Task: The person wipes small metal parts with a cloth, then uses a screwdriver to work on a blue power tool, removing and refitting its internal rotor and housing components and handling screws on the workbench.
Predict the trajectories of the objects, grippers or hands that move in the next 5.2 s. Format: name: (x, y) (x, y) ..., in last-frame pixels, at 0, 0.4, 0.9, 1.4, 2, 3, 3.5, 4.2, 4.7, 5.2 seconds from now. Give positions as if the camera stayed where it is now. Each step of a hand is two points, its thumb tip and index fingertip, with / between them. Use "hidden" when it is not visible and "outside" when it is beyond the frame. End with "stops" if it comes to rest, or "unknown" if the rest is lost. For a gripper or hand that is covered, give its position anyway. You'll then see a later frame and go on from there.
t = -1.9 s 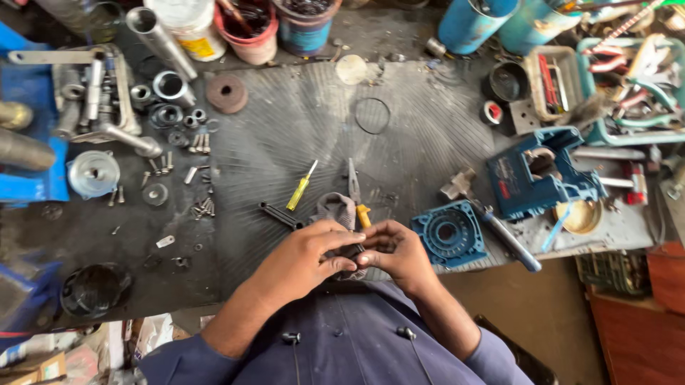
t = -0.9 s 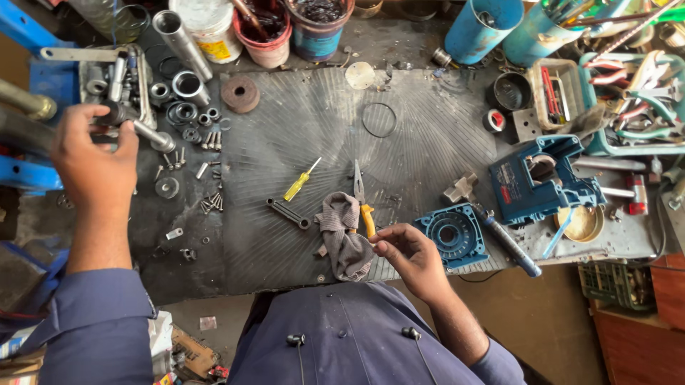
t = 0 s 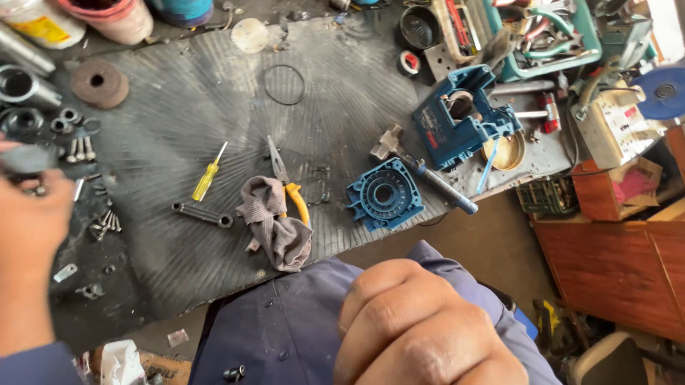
small dark metal piston: (28, 163) (102, 131) (108, 121) stops
grey cloth rag: (274, 222) (274, 222) (281, 215) (251, 182) (317, 151) (263, 203) (275, 163) (47, 276) (78, 361) (148, 382)
blue square bearing cover: (384, 195) (384, 195) (384, 195) (384, 195) (387, 195) (382, 128) (370, 100) stops
left hand: (72, 179)/(31, 162) (117, 140)/(96, 117) (299, 254)/(284, 210) (244, 190)/(233, 178) (312, 178)/(314, 158) (219, 195)/(263, 187) (282, 280)/(261, 174) outside/(82, 222) outside/(52, 347) (170, 365)/(183, 315)
right hand: outside outside (461, 348)/(401, 312) (378, 201)/(386, 190) (386, 222)/(412, 191) (385, 170)/(408, 153) (286, 158)/(277, 153) (197, 313)/(146, 260) (203, 266)/(185, 227) (219, 353)/(153, 372)

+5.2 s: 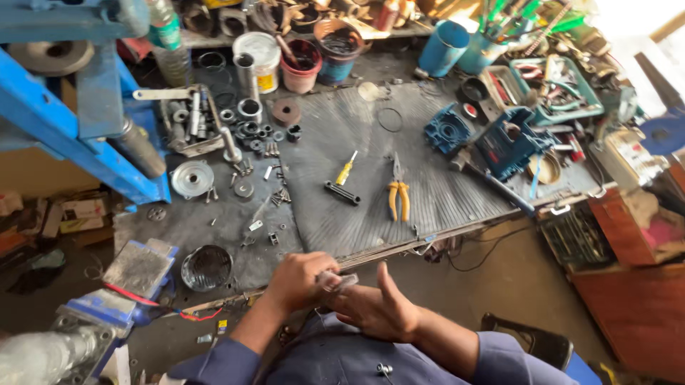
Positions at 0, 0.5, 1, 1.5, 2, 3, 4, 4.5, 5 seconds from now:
grey cloth rag: (335, 281) (356, 256) (384, 219) (464, 193) (475, 234) (428, 162) (363, 145) stops
blue motor housing with stator: (512, 144) (512, 144) (512, 144) (512, 144) (512, 144) (512, 144) (519, 140) (475, 180) (419, 202)
yellow-handled pliers: (398, 186) (398, 186) (398, 186) (398, 186) (398, 186) (398, 186) (370, 186) (357, 179) (357, 179)
left hand: (346, 273)/(340, 254) (343, 243)/(365, 236) (357, 223)/(370, 219) (476, 257)/(480, 207) (467, 244)/(456, 229) (428, 165)/(438, 163) (376, 195)/(370, 181) (444, 223)/(417, 165) (419, 230)/(387, 177)
right hand: (383, 263)/(322, 291) (344, 330)/(345, 255) (424, 279)/(442, 242) (474, 189)/(447, 196) (499, 277)/(480, 246) (532, 163)/(556, 145) (516, 144)/(545, 133) (501, 211)/(491, 157) (441, 229)/(425, 172)

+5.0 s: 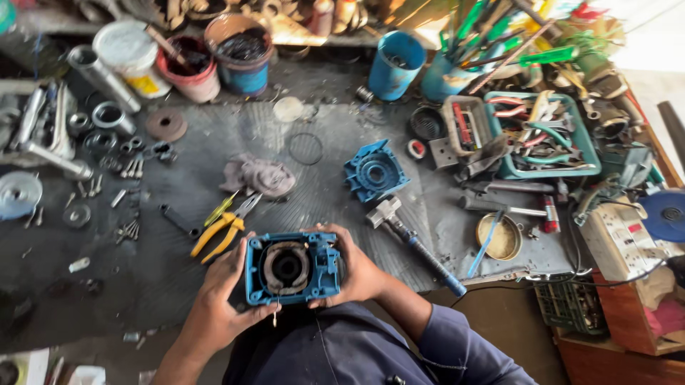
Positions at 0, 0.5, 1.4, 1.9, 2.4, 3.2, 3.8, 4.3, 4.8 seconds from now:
left hand: (278, 308)/(242, 235) (263, 319)/(265, 308) (245, 277)/(242, 273) (244, 277)/(242, 272) (228, 267)/(220, 250) (290, 260)/(302, 246) (302, 253)/(298, 229) (300, 261)/(298, 238) (306, 257)/(306, 245)
right hand: (316, 307)/(317, 227) (306, 313)/(325, 232) (318, 259)/(325, 251) (315, 242)/(324, 241) (329, 282)/(338, 254) (323, 264)/(322, 250) (312, 257)/(307, 252) (317, 251)/(316, 245) (336, 267)/(341, 257)

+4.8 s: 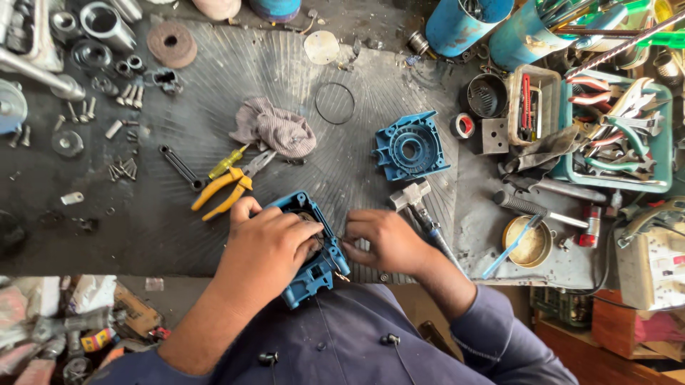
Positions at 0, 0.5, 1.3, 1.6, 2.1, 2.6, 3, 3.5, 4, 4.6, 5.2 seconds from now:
blue motor housing with stator: (303, 248) (304, 252) (294, 245) (301, 242) (308, 240) (308, 239) (307, 240) (291, 241) (263, 245) stops
small black brush holder: (51, 219) (51, 219) (51, 219) (51, 219) (51, 219) (51, 219) (47, 215) (49, 210) (220, 230) (247, 232) (244, 237)
left hand: (317, 241)/(319, 227) (146, 160)/(144, 143) outside outside outside (55, 219)/(41, 203) (66, 219)/(56, 211) (52, 222)/(41, 206) (215, 240)/(221, 223) (239, 238)/(247, 220) (215, 228)/(222, 223)
right hand: (347, 250)/(354, 241) (346, 276)/(341, 251) (302, 285)/(308, 277) (304, 285)/(314, 273) (313, 282)/(327, 267) (310, 282)/(328, 269) (310, 283)/(327, 268) (302, 293)/(324, 267) (305, 258)/(314, 250) (246, 246)/(251, 219) (254, 244)/(253, 233)

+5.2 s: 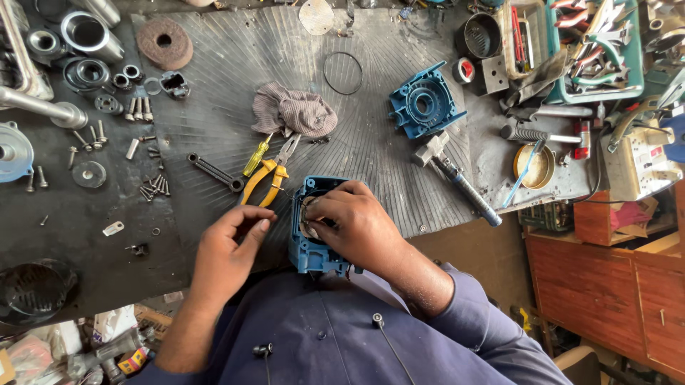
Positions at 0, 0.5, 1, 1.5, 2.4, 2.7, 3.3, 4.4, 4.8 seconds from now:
small black brush holder: (137, 250) (137, 250) (137, 250) (137, 250) (137, 250) (133, 250) (370, 224) (371, 216) (369, 212)
left hand: (267, 222)/(271, 216) (288, 225)/(291, 219) (290, 230)/(292, 222) (298, 217)/(292, 210) (125, 252)/(115, 234) (152, 240)/(143, 239) (370, 215)/(366, 207) (368, 227)/(370, 208) (366, 220)/(368, 201)
right hand: (315, 227)/(313, 217) (312, 230)/(314, 223) (313, 231)/(311, 222) (311, 229)/(311, 222) (391, 210)/(396, 203) (393, 208)/(399, 198) (373, 229)/(370, 206) (374, 211)/(368, 203) (368, 216)/(360, 204)

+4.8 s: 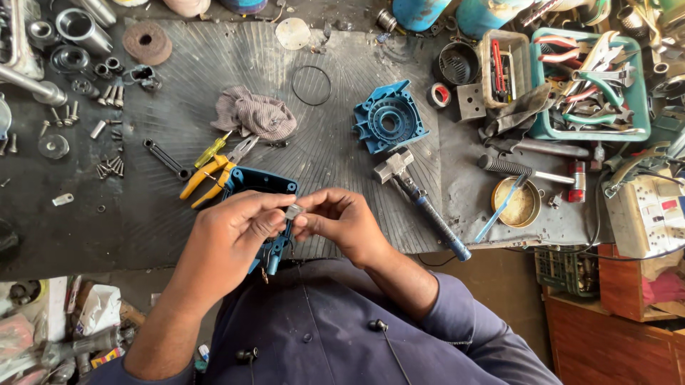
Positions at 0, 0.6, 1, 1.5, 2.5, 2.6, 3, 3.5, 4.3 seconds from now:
small black brush holder: (293, 212) (262, 214) hidden hidden hidden hidden hidden hidden hidden
left hand: (283, 217)/(291, 199) (257, 224)/(255, 206) (275, 227)/(270, 218) (275, 229)/(268, 220) (273, 217)/(270, 203) (274, 214)/(269, 207) (281, 239)/(273, 231) (293, 262)/(272, 233) (294, 275)/(272, 240)
right hand: (302, 219)/(297, 207) (313, 205)/(321, 192) (331, 210)/(335, 199) (328, 209)/(329, 198) (297, 265)/(291, 228) (294, 257)/(292, 227) (299, 264)/(290, 224) (294, 264)/(284, 212) (303, 265)/(281, 212)

